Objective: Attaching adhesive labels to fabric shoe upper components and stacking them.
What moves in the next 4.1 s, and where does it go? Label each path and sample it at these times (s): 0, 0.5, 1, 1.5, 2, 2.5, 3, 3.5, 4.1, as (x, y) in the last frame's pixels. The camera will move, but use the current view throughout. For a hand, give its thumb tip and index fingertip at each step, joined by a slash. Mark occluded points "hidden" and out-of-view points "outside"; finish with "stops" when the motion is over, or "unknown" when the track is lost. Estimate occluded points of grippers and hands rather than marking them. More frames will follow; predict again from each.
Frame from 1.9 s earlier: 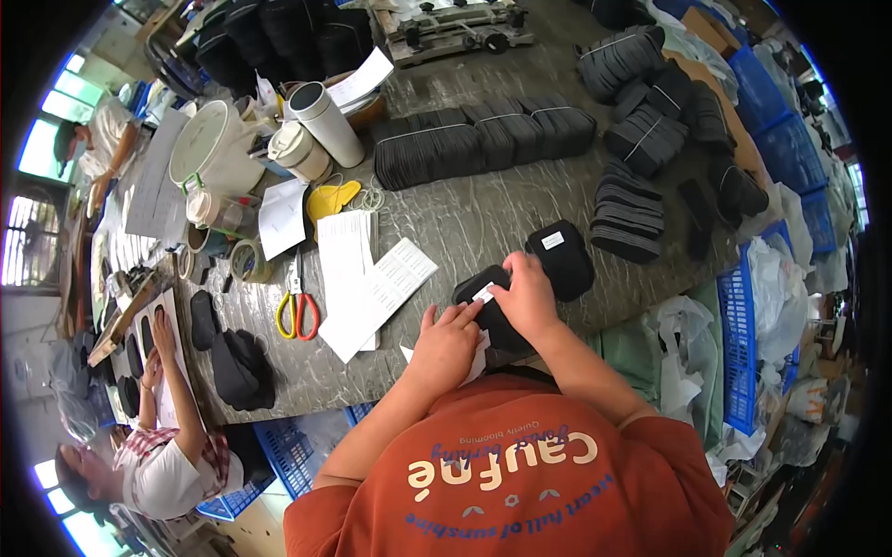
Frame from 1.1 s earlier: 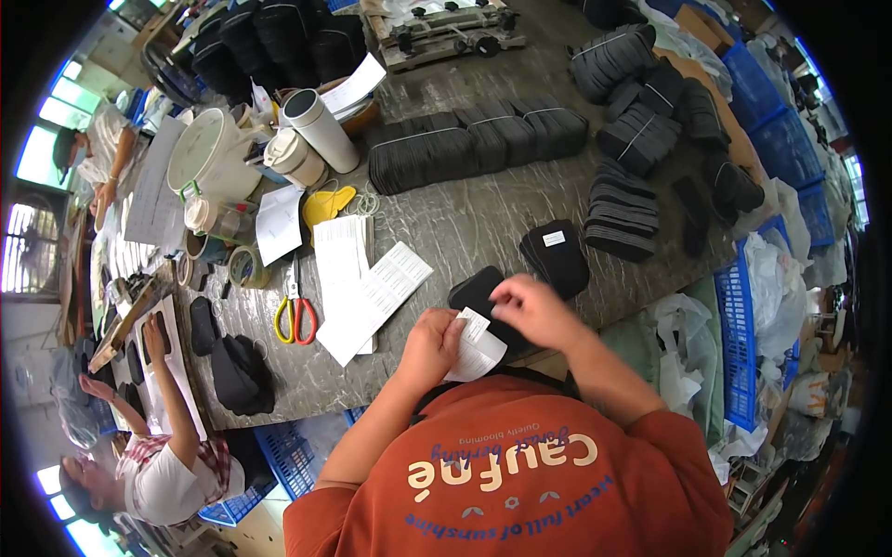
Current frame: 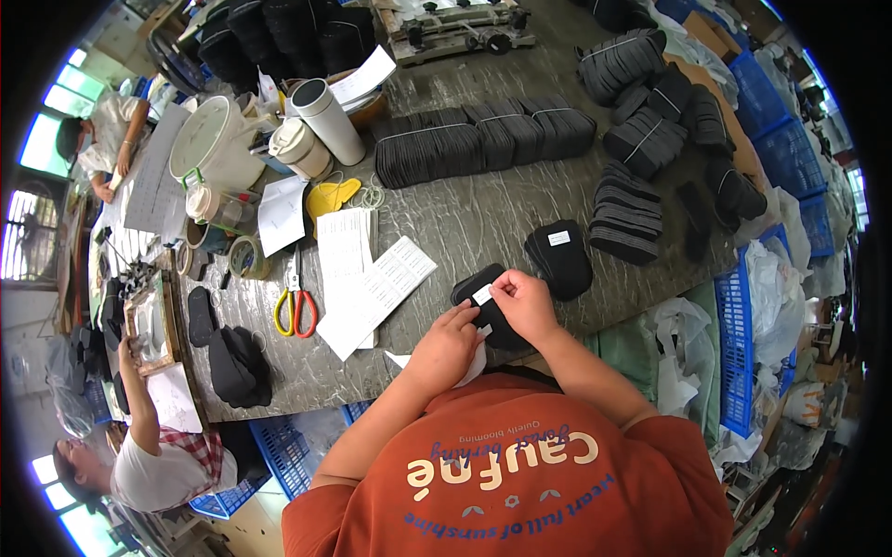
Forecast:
small white label backing sheet: (471, 362) (473, 359) (475, 360) (467, 355) (466, 370) (468, 369) (468, 370) (475, 333) (463, 335)
black fabric shoe piece: (491, 306) (491, 306) (538, 278) (558, 260) (558, 260) (558, 260) (558, 260) hidden hidden
black fabric shoe piece: hidden hidden (489, 305) (489, 305) (489, 305) (489, 305) (492, 305) (558, 260) (558, 260)
white adhesive label: (482, 295) (484, 292) (531, 258) (551, 248) (551, 248) (551, 248) (551, 248) hidden hidden
white adhesive label: hidden hidden hidden (473, 316) (479, 296) (482, 294) (483, 292) (548, 244) (548, 244)
left hand: (478, 341)/(467, 338) (478, 340)/(473, 336) (468, 340)/(468, 335) (460, 316)/(443, 339) (480, 345)/(466, 339) (485, 343)/(468, 343) (483, 341)/(472, 330) (453, 295)/(451, 320) (458, 327)/(451, 326)
right hand: (491, 289)/(495, 291) (491, 289)/(507, 269) (543, 253)/(552, 249) (484, 312)/(490, 311) (486, 290)/(488, 290) (487, 290)/(492, 284) (493, 276)/(503, 272) (477, 350)/(477, 315) (478, 331)/(482, 310)

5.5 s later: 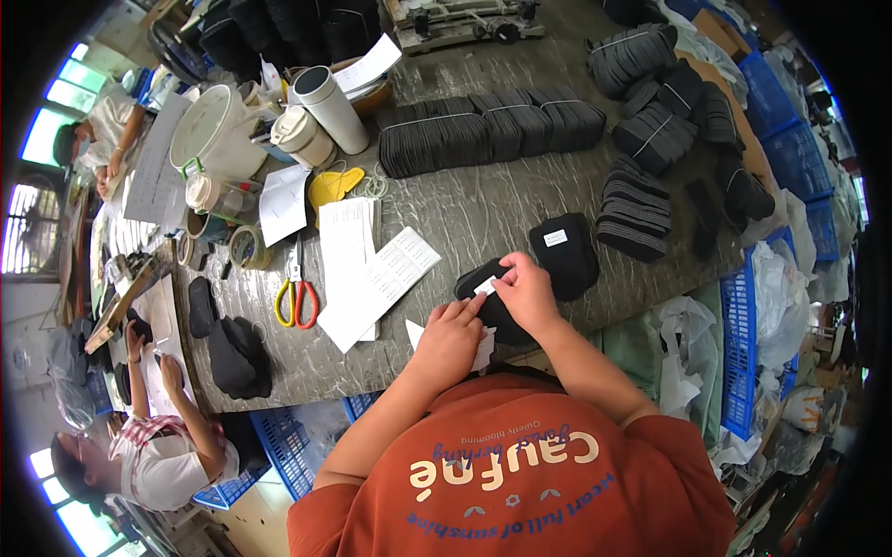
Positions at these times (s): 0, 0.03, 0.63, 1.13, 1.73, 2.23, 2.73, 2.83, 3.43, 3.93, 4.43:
black fabric shoe piece: (493, 299) (493, 299) (526, 282) (561, 256) (561, 256) (561, 256) hidden hidden hidden hidden hidden
black fabric shoe piece: hidden hidden (490, 300) (490, 300) (490, 300) (494, 300) (524, 283) (556, 259) stops
white adhesive label: (486, 287) (486, 287) (519, 261) (550, 243) (550, 243) (550, 243) hidden hidden hidden hidden hidden
white adhesive label: hidden hidden hidden (487, 314) (482, 288) (483, 287) (517, 263) (546, 246) stops
left hand: (477, 337)/(472, 333) (477, 337)/(472, 332) (475, 340)/(469, 336) (459, 314)/(454, 316) (478, 335)/(469, 330) (478, 334)/(472, 326) (474, 338)/(469, 333) (473, 332)/(467, 329) (471, 331)/(463, 332) (474, 336)/(465, 335) (476, 334)/(470, 329)
right hand: (491, 281)/(498, 274) (492, 281)/(501, 271) (534, 249)/(545, 247) (495, 311)/(501, 307) (489, 282)/(494, 281) (490, 283)/(501, 266) (531, 254)/(542, 250) (551, 241)/(562, 236) (494, 289)/(501, 291) stops

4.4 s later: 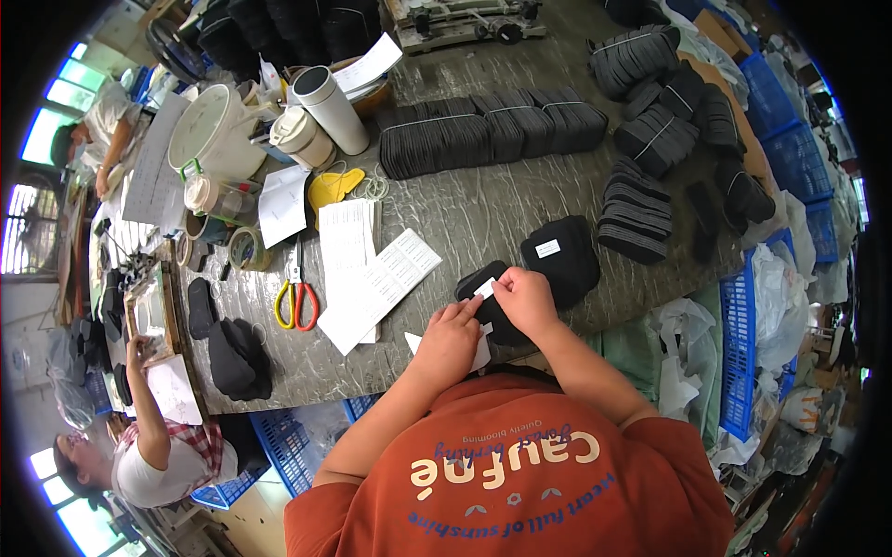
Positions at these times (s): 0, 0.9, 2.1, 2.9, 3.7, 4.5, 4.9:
small white label backing sheet: (478, 352) (478, 354) (475, 370) (477, 367) (477, 339) (459, 348) (472, 362)
black fabric shoe piece: (493, 302) (535, 281) (562, 258) (562, 258) hidden hidden hidden
black fabric shoe piece: hidden (490, 302) (490, 302) (492, 300) (562, 258) stops
white adhesive label: (485, 288) (530, 261) (553, 245) (553, 245) hidden hidden hidden
white adhesive label: hidden hidden (482, 290) (485, 287) (557, 246) stops
left hand: (476, 336)/(471, 331) (466, 339)/(468, 330) (479, 341)/(467, 338) (482, 338)/(472, 332) (462, 304)/(452, 321) (451, 326)/(441, 336) (468, 348)/(456, 344)
right hand: (493, 285)/(502, 288) (547, 251)/(557, 252) (489, 286)/(494, 286) (496, 276)/(505, 266) (519, 286)/(532, 261) (477, 340)/(479, 323) (492, 286)/(494, 285)

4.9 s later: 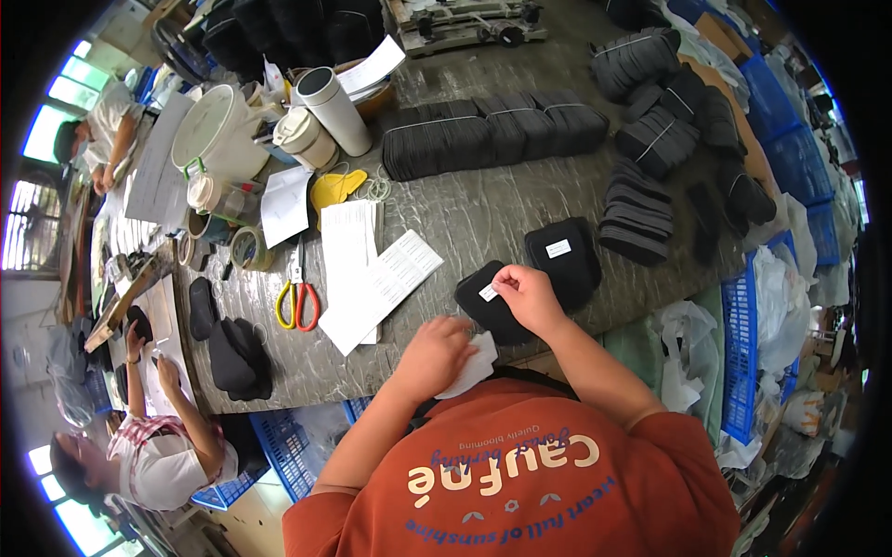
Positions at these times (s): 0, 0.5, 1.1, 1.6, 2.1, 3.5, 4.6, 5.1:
small white label backing sheet: (472, 363) (481, 353) (484, 347) (483, 352) (480, 346) (483, 345) (479, 343) (476, 353)
black fabric shoe piece: (493, 302) (493, 302) (493, 302) (487, 293) (558, 260) (561, 260) hidden hidden
black fabric shoe piece: hidden hidden hidden hidden (493, 299) (491, 300) (560, 255) (562, 261)
white adhesive label: (489, 292) (483, 291) (485, 287) (487, 288) (556, 244) (560, 245) hidden hidden
white adhesive label: hidden hidden hidden hidden hidden (483, 288) (566, 239) (567, 242)
left hand: (468, 350)/(457, 346) (477, 343)/(470, 334) (476, 338)/(471, 329) (476, 341)/(471, 334) (471, 327)/(467, 323) (477, 335)/(472, 328) (469, 329)/(466, 331) (473, 339)/(467, 335)
right hand: (492, 288)/(494, 286) (487, 286)/(489, 283) (490, 284)/(499, 262) (498, 280)/(506, 275) (561, 245)/(571, 236) (487, 282)/(493, 267) (539, 269)/(545, 258) (491, 284)/(496, 283)

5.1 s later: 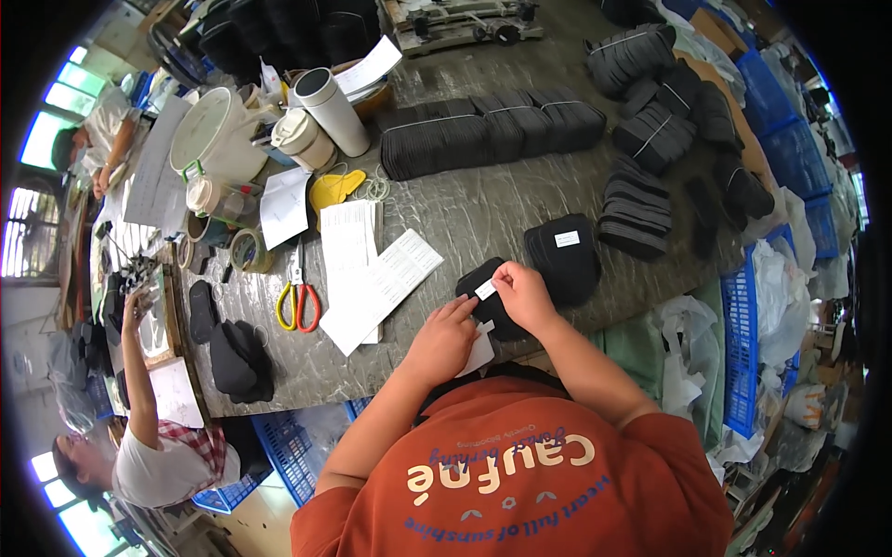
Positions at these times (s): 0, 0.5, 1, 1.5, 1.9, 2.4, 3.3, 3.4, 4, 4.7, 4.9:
black fabric shoe piece: (492, 298) (492, 298) (492, 298) (489, 298) (557, 258) stops
white adhesive label: (485, 290) (481, 287) (484, 285) (489, 288) (560, 242) stops
white adhesive label: hidden hidden hidden hidden hidden (467, 312) (490, 283) (489, 284) (482, 287) stops
left hand: (474, 337)/(468, 333) (473, 334)/(469, 328) (467, 333)/(468, 326) (467, 341)/(464, 336) (471, 331)/(471, 322) (452, 317)/(449, 339) (462, 332)/(452, 340) (478, 338)/(464, 337) (481, 336)/(469, 328) (475, 319)/(463, 318) (464, 322)/(451, 322)
right hand: (491, 282)/(496, 281) (487, 280)/(492, 280) (492, 278)/(502, 262) (504, 273)/(513, 273) (566, 240)/(574, 231) (496, 294)/(500, 291) (496, 280)/(500, 279) (496, 279)/(501, 278) (489, 283)/(495, 282) stops

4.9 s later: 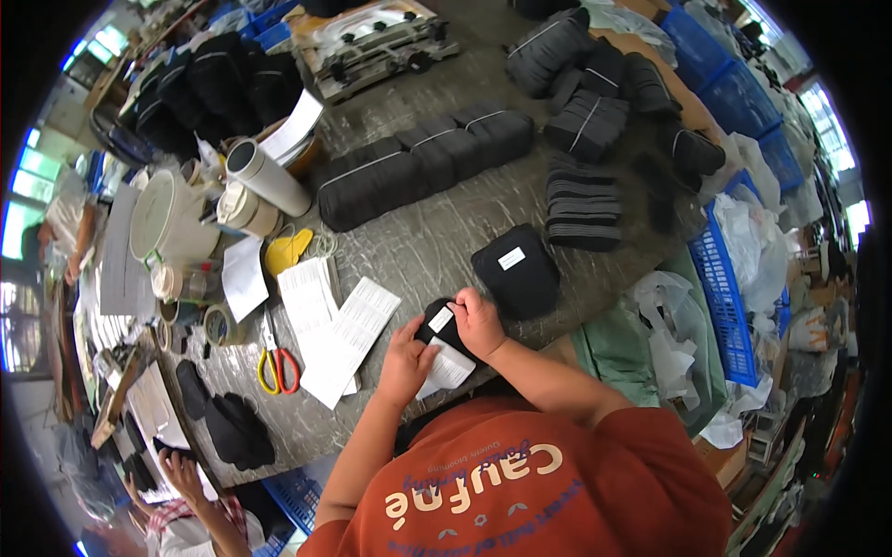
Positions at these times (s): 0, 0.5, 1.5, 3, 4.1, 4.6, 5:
small white label backing sheet: (446, 368) (433, 355) (446, 379) (424, 406) (450, 387) (443, 375) (446, 392)
black fabric shoe piece: (449, 327) (514, 254) (524, 245) (524, 245) (524, 245) hidden hidden
black fabric shoe piece: hidden (449, 337) (449, 337) (449, 337) (498, 297) (530, 247) (530, 247)
white adhesive label: (440, 319) (505, 252) (513, 236) (513, 236) (513, 236) hidden hidden
white adhesive label: hidden hidden hidden (439, 340) (485, 287) (526, 233) (526, 233)
left hand: (435, 353)/(422, 356) (411, 345)/(409, 349) (427, 375)/(421, 374) (452, 384)/(442, 384) (442, 375)/(438, 376) (423, 363)/(421, 368) (446, 378)/(438, 382)
right hand: (448, 307)/(457, 304) (506, 294)/(506, 262) (458, 382)/(455, 369) (443, 332)/(443, 330) (491, 265)/(500, 261) (456, 361)/(456, 354) (444, 326)/(447, 321)

